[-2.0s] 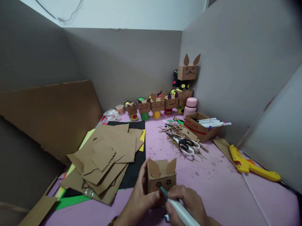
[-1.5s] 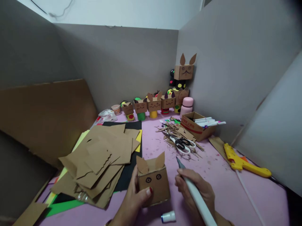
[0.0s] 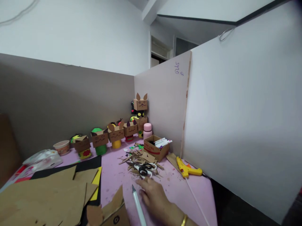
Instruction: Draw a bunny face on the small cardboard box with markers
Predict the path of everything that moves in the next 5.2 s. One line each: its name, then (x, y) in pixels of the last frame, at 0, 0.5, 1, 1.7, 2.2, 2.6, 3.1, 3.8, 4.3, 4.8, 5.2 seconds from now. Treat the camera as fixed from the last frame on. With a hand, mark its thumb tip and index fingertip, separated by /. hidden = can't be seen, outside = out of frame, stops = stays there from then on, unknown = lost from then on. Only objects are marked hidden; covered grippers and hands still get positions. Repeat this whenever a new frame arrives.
blue pencil with white spots: hidden hidden (170, 144) (164, 199) (168, 213) outside outside stops
right hand: (143, 191)/(135, 183) (159, 149)/(160, 146) (175, 144)/(175, 145) (159, 200)/(168, 212) (139, 212)/(139, 223) (140, 220)/outside (141, 219)/outside (140, 221)/outside (139, 219)/outside (140, 218)/outside (139, 218)/outside

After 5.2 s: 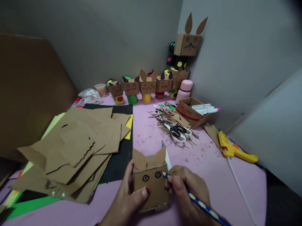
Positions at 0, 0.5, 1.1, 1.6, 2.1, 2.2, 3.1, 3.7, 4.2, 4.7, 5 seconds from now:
blue pencil with white spots: (198, 201) (196, 202) (200, 202) (192, 203) (190, 203) (190, 203) (191, 203) (188, 205) (188, 206) (193, 204) (194, 203)
right hand: (175, 180)/(170, 189) (174, 181)/(168, 190) (176, 181)/(170, 190) (172, 185)/(168, 192) (171, 188)/(166, 194) (172, 188)/(166, 194) (171, 187)/(168, 196) (171, 190)/(166, 197) (171, 191)/(166, 199) (173, 187)/(169, 195) (173, 183)/(168, 190)

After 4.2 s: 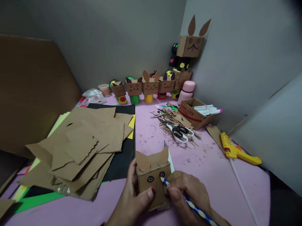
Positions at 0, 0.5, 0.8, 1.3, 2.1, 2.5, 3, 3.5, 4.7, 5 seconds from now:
blue pencil with white spots: (191, 204) (196, 203) (197, 201) (200, 201) (184, 207) (184, 208) (186, 207) (186, 208) (185, 208) (183, 209)
left hand: (153, 186)/(141, 153) (149, 181)/(139, 156) (149, 182)/(140, 155) (149, 181)/(139, 156) (153, 189)/(145, 155) stops
right hand: (174, 189)/(169, 197) (176, 186)/(172, 193) (176, 181)/(172, 189) (178, 180)/(175, 187) (170, 202)/(164, 203) (168, 201)/(163, 203) (170, 199)/(165, 204) (170, 197)/(165, 203) (170, 200)/(165, 203) (169, 201)/(163, 204)

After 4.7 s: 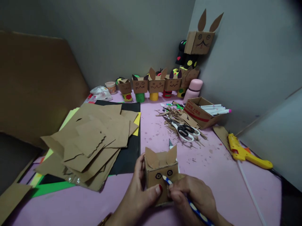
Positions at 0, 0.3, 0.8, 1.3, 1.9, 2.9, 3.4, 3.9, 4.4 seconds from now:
right hand: (177, 195)/(171, 198) (175, 196)/(169, 198) (176, 197)/(169, 196) (176, 195)/(170, 202) (176, 191)/(170, 198) (175, 199)/(167, 201) (173, 195)/(168, 202) (174, 197)/(169, 204) (174, 199)/(169, 205)

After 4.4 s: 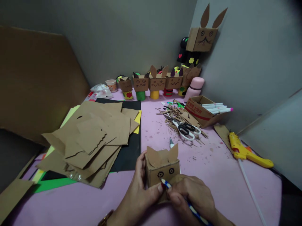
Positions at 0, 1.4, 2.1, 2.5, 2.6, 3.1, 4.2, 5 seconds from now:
small cardboard bunny box: (163, 177) (159, 175) (157, 174) (160, 176) stops
blue pencil with white spots: (189, 206) (194, 203) (200, 198) (204, 202) (203, 202) (201, 201) stops
left hand: (163, 182)/(149, 151) (156, 176)/(147, 148) (154, 173)/(145, 148) (159, 180)/(147, 148) stops
right hand: (175, 196)/(170, 202) (179, 191)/(173, 198) (184, 179)/(177, 187) (187, 184)/(180, 193) (186, 185)/(179, 194) (182, 181)/(177, 191) (186, 182)/(177, 191) (184, 181)/(175, 189)

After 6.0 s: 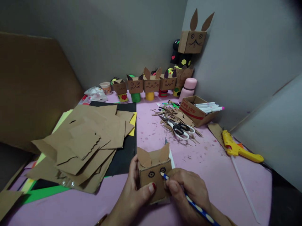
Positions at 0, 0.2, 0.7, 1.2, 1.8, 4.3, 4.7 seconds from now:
small cardboard bunny box: (155, 178) (153, 177) (152, 176) (151, 176) (145, 180) (135, 150) (151, 165)
blue pencil with white spots: (191, 201) (193, 202) (196, 201) (191, 195) (184, 194) hidden (207, 191)
left hand: (155, 182)/(143, 150) (153, 179)/(143, 150) (148, 176)/(144, 151) (147, 177)/(141, 149) (140, 195)/(135, 146) (132, 161)/(122, 138) (148, 180)/(138, 146)
right hand: (174, 183)/(168, 194) (178, 184)/(171, 194) (179, 182)/(173, 189) (175, 175)/(172, 174) (153, 199)/(161, 157) unknown

